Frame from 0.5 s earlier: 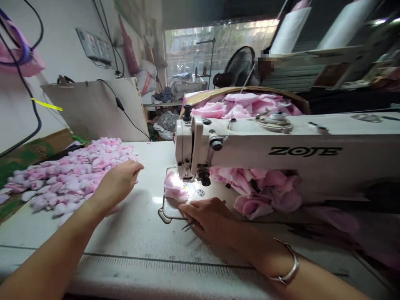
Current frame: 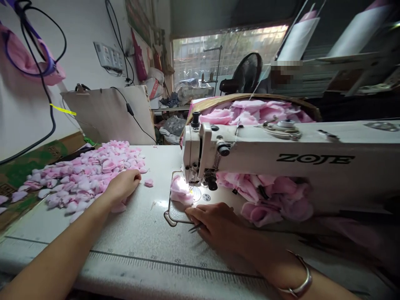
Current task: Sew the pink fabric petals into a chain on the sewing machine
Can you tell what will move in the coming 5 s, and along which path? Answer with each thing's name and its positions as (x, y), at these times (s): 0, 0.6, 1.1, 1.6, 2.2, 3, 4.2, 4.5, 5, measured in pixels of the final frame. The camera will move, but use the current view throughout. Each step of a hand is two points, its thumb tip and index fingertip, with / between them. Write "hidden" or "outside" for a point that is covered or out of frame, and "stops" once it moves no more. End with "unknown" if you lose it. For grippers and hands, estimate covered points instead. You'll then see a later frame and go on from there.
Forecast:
metal tweezers: (195, 227) (195, 224) (208, 210) (201, 196) (203, 201) (210, 198) (200, 199) (198, 200) (201, 199)
small folded pink petal: (149, 182) (155, 189) (192, 204) (190, 200) (188, 196) (194, 197) (192, 199) (192, 198) (194, 196)
left hand: (139, 179)/(140, 181) (156, 183)/(153, 186) (193, 207)/(187, 205) (191, 195)/(187, 198) (185, 197)/(183, 196) (188, 196)/(187, 198) (188, 198)/(188, 198) (189, 199)/(194, 197) (190, 200)/(195, 197)
right hand: (204, 224)/(198, 226) (203, 220)/(194, 219) (197, 208)/(193, 205) (202, 203)/(196, 190) (204, 203)/(197, 198) (212, 203)/(212, 206) (203, 203)/(206, 208) (202, 201)/(202, 205) (205, 200)/(210, 206)

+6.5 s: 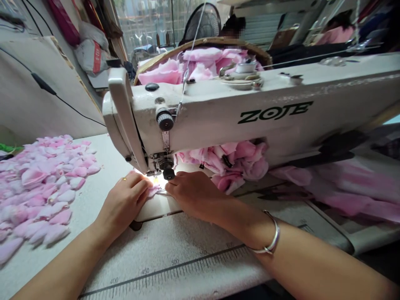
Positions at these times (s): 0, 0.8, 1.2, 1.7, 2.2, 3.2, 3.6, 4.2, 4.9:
metal tweezers: (164, 192) (166, 189) (167, 188) (167, 182) (163, 189) (163, 189) (159, 193) (161, 197) (165, 187)
left hand: (150, 187)/(152, 188) (152, 192)/(157, 190) (148, 200)/(161, 190) (152, 194)/(159, 189) (148, 184)/(150, 185) (150, 192)/(158, 188) (148, 188)/(149, 189) unknown
right hand: (177, 190)/(171, 194) (172, 187)/(175, 190) (176, 188)/(177, 191) (176, 182)/(175, 184) (176, 186)/(170, 188) (175, 188)/(171, 193) (171, 192)/(167, 193) (171, 196)/(168, 198) (178, 183)/(176, 187)

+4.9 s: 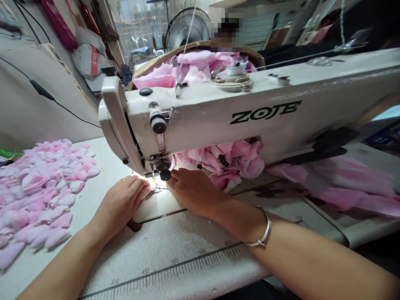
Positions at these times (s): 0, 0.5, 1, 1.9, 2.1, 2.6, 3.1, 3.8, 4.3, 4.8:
metal tweezers: (164, 187) (165, 185) (166, 189) (162, 191) (162, 191) (163, 192) (163, 189) (166, 183) (166, 187) (157, 192)
left hand: (146, 188)/(147, 189) (145, 190)/(151, 186) (150, 188)/(151, 190) (149, 189)/(149, 185) (147, 188)/(149, 188) (152, 190)/(156, 189) (149, 196)/(158, 190) (147, 198)/(158, 193) (144, 186)/(147, 186) (140, 182)/(140, 183)
right hand: (177, 183)/(174, 188) (173, 183)/(176, 186) (172, 185)/(174, 185) (176, 189)/(172, 194) (176, 191)/(171, 195) (175, 192)/(171, 196) (170, 185)/(173, 187) (176, 182)/(177, 187) (177, 183)/(176, 185) (175, 188)/(169, 190)

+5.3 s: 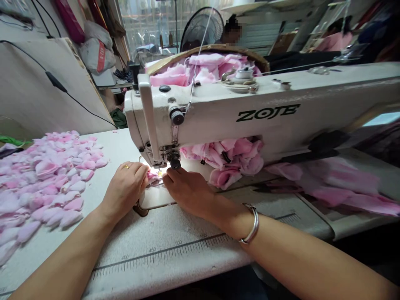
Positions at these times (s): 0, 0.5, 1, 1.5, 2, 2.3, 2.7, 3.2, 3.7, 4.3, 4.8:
metal tweezers: (159, 183) (165, 189) (167, 181) (166, 186) (167, 189) (168, 187) (169, 183) (170, 183) (171, 179) (170, 175) (173, 177)
left hand: (145, 174)/(148, 175) (154, 183)/(154, 184) (159, 186)/(156, 182) (153, 187)/(162, 186) (152, 190)/(164, 189) (155, 192)/(165, 188) (158, 182)/(160, 180) (161, 181)/(160, 182) (161, 189)/(166, 186) (162, 186)/(165, 183) (153, 183)/(158, 179)
right hand: (176, 181)/(170, 184) (182, 189)/(175, 193) (175, 182)/(174, 185) (176, 187)/(175, 191) (178, 189)/(174, 192) (180, 188)/(175, 190) (183, 184)/(178, 187) (183, 184)/(176, 187) (178, 178)/(180, 181) stops

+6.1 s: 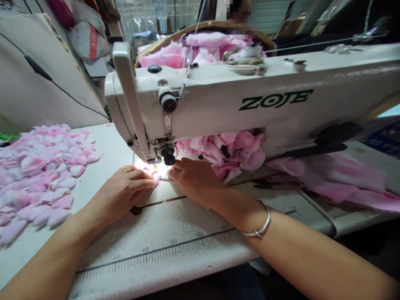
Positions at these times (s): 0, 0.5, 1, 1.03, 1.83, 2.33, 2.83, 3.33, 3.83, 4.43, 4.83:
pink fabric flower of sewn petals: (149, 175) (150, 175) (148, 173) (148, 174) (148, 174) (148, 172) (145, 169) (142, 168) stops
left hand: (150, 187)/(159, 185) (149, 185)/(158, 181) (147, 186)/(159, 181) (148, 186)/(159, 180) (151, 185)/(158, 184) (148, 180)/(153, 180) (149, 186)/(161, 180) (151, 186)/(161, 181) (148, 187)/(160, 179) (151, 182)/(159, 178) (146, 176)/(151, 174)
right hand: (177, 176)/(175, 179) (179, 177)/(177, 181) (179, 175)/(177, 179) (178, 174)/(177, 178) (176, 176)/(176, 179) (177, 172)/(177, 175) (176, 176)/(177, 178) (179, 171)/(178, 174) (178, 173)/(178, 176) (176, 172)/(179, 172) (176, 170)/(179, 170)

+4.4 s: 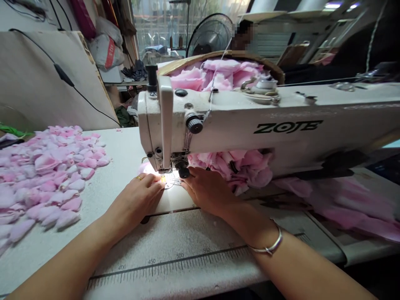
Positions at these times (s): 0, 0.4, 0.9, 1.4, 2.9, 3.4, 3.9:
pink fabric flower of sewn petals: (150, 172) (152, 173) (137, 164) (122, 163) hidden hidden hidden
flat pink fabric piece: hidden hidden hidden (137, 160) (137, 160) (137, 160) (142, 168)
left hand: (160, 191)/(167, 187) (155, 185)/(159, 183) (133, 171)/(137, 173) (115, 153)/(122, 158) (138, 175)/(144, 172) (137, 177)/(144, 168) (142, 165)/(143, 165)
right hand: (184, 182)/(187, 183) (184, 181)/(186, 181) (184, 180)/(185, 179) (185, 180)/(184, 180) (186, 177)/(182, 174) (186, 184)/(192, 180) (188, 183)/(187, 177)

